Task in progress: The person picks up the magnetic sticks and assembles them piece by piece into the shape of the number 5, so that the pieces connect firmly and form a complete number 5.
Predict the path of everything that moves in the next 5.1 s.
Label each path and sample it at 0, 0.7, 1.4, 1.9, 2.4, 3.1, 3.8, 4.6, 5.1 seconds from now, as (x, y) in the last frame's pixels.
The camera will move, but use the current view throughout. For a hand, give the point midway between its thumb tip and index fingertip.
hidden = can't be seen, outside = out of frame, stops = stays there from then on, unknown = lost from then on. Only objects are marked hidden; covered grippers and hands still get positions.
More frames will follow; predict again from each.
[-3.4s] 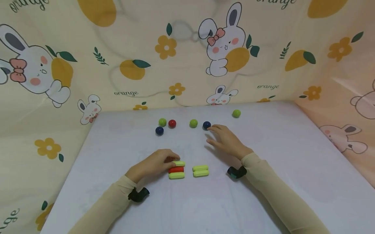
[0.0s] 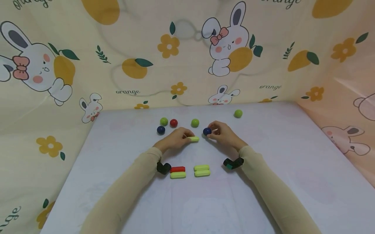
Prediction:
left hand: (196, 138) (198, 137) (197, 137) (183, 125) (168, 117) (161, 123) (165, 127) (165, 131) (165, 131)

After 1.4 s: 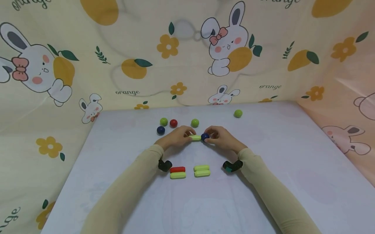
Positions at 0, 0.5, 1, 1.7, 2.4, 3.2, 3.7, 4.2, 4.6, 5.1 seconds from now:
dark blue magnetic ball: (161, 131) (161, 131) (161, 131) (161, 131) (161, 131) (160, 131) (161, 131) (165, 132) (170, 134) (177, 138)
left hand: (197, 137) (183, 125) (168, 118) (161, 123) (165, 127) (165, 131) (165, 131) (170, 132) (175, 134) (182, 138)

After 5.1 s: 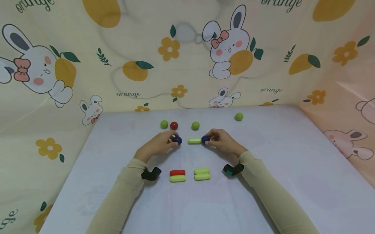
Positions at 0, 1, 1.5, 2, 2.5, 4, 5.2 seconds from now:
left hand: (182, 141) (187, 142) (188, 142) (188, 142) (183, 141) (176, 159) (184, 170)

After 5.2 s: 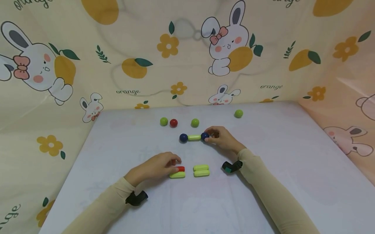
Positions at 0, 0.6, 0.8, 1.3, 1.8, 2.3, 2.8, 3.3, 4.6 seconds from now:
red magnetic stick: (178, 169) (179, 169) (179, 168) (178, 163) (180, 157) (183, 152) (185, 148) stops
left hand: (183, 167) (183, 169) (183, 168) (182, 164) (184, 157) (187, 151) (188, 147) stops

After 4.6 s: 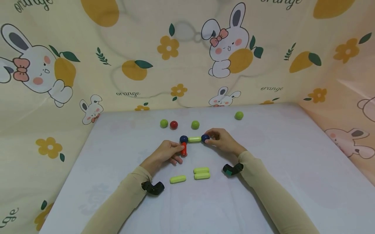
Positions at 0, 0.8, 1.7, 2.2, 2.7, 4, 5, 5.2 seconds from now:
right hand: (208, 138) (208, 138) (208, 137) (208, 138) (218, 130) (242, 116) (240, 118) (239, 119)

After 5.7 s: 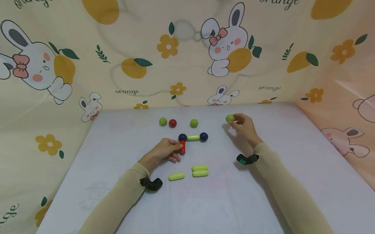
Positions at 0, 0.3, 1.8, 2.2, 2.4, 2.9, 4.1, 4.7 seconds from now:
green magnetic ball: (230, 118) (226, 121) (196, 142) (189, 152) (187, 155) (184, 158) stops
right hand: (234, 119) (230, 121) (199, 143) (193, 153) (191, 155) (188, 159) stops

